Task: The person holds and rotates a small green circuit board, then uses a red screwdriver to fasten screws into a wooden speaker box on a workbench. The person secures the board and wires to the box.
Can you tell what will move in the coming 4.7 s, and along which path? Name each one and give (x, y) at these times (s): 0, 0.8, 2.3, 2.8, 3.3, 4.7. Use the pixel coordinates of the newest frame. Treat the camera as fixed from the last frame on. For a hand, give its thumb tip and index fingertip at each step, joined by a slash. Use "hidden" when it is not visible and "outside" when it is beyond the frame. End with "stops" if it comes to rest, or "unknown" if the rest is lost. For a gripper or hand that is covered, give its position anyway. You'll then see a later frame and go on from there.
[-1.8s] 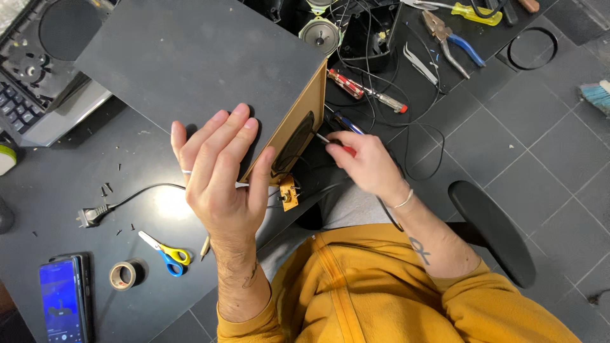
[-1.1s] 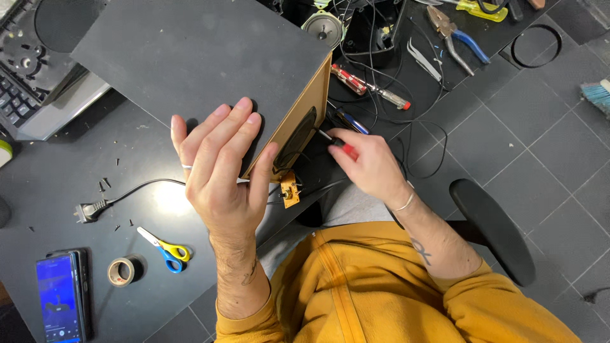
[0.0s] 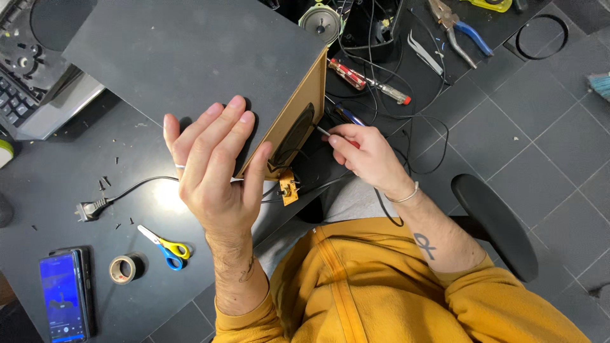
red-handled screwdriver: (327, 133) (327, 135) (328, 139) (340, 145) (336, 150) (322, 140)
right hand: (332, 138)/(326, 147) (332, 146)/(328, 133) (334, 138)/(325, 150) (328, 146)/(329, 140) (331, 151)/(326, 135) (326, 152)/(322, 136)

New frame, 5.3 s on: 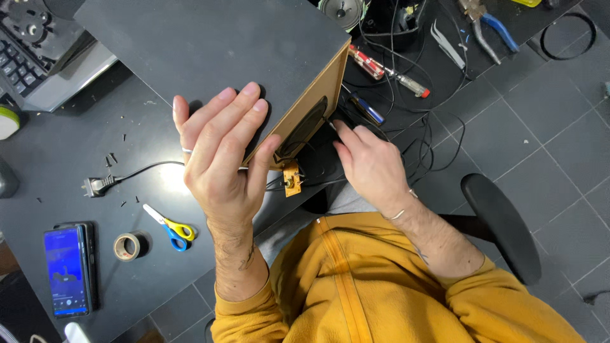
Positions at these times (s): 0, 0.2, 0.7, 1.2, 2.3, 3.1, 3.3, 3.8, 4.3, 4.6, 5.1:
red-handled screwdriver: (335, 129) (346, 141) (334, 135) (346, 150) (340, 143) (331, 133) (336, 136) (342, 147) (335, 136) (342, 149) (341, 150)
left hand: (273, 131)/(264, 106) (271, 132)/(262, 108) (265, 135)/(261, 108) (262, 136)/(259, 114) stops
right hand: (338, 144)/(335, 122) (333, 145)/(332, 125) (337, 143)/(332, 122) (339, 135)/(323, 141) (335, 149)/(333, 129) (334, 148)/(332, 126) (341, 143)/(330, 143) (336, 150)/(336, 132) (339, 140)/(327, 144) (334, 147)/(333, 132) (334, 144)/(333, 134)

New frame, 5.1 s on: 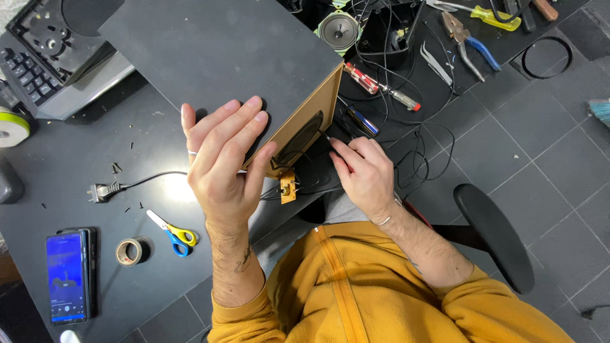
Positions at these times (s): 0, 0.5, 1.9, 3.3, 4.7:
right hand: (334, 151)/(333, 141) (334, 153)/(338, 142) (333, 155)/(345, 143) (335, 154)/(352, 155) (335, 157)/(350, 148)

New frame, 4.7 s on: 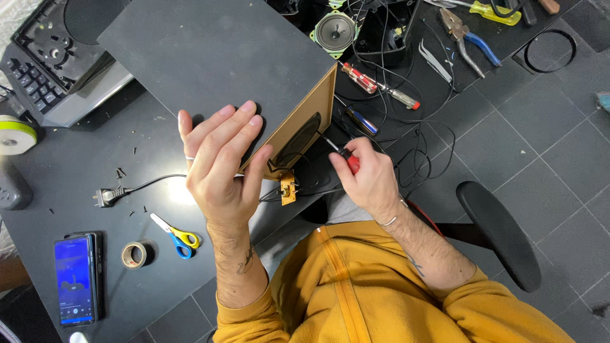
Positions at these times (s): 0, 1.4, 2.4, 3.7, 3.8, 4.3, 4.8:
red-handled screwdriver: (347, 156) (349, 155) (351, 155) (352, 162) (352, 163) (352, 162) (361, 171)
left hand: (265, 141)/(261, 123) (266, 140)/(260, 123) (265, 141)/(260, 123) (335, 168)/(326, 131) (333, 169)/(328, 131) (334, 166)/(330, 133) (339, 168)/(336, 137)
right hand: (334, 157)/(349, 148) (335, 155)/(346, 146) (339, 151)/(344, 144) (343, 157)/(343, 149) (348, 155)/(341, 153) (346, 156)/(345, 152) (353, 165)/(348, 165)

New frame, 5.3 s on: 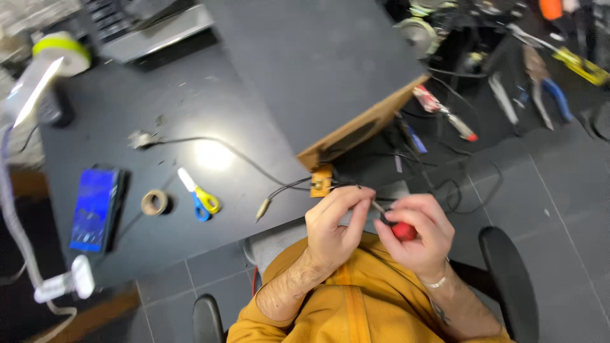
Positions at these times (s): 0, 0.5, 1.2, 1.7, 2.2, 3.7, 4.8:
red-handled screwdriver: (396, 225) (365, 233) (367, 229) (378, 215) (395, 224) (373, 204) (340, 192)
small orange circuit board with wires: (321, 182) (321, 182) (321, 182) (321, 182) (321, 182) (312, 189) (303, 187)
small black screw: (371, 199) hidden hidden (150, 119) stops
left hand: (368, 201)/(373, 193) (222, 194)/(222, 188) (140, 123)/(144, 119) (124, 118)/(131, 120) (231, 201)/(256, 201) (314, 189)/(313, 185) (305, 189)/(300, 184)
right hand: (376, 216)/(385, 215) (351, 233)/(362, 228) (353, 227)/(361, 221) (363, 217)/(377, 202) (419, 191)/(385, 199) (366, 194)/(378, 195) (341, 187)/(346, 186)

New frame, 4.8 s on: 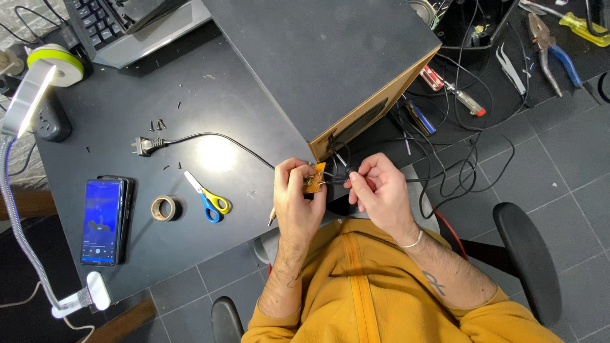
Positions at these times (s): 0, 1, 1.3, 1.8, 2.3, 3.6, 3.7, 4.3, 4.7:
small orange circuit board with wires: (315, 178) (314, 176) (314, 176) (314, 176) (314, 176) (332, 180) (335, 182) (336, 185) (323, 180)
left hand: (316, 181)/(312, 176) (309, 143)/(289, 88) (310, 148)/(285, 91) stops
right hand: (353, 175)/(358, 174) (345, 173)/(353, 174) (357, 160)/(355, 162) (344, 175)/(352, 176) (353, 162)/(356, 165) (352, 166)/(355, 164) (352, 166)/(355, 166) (352, 168)/(357, 166) (345, 175)/(351, 175)

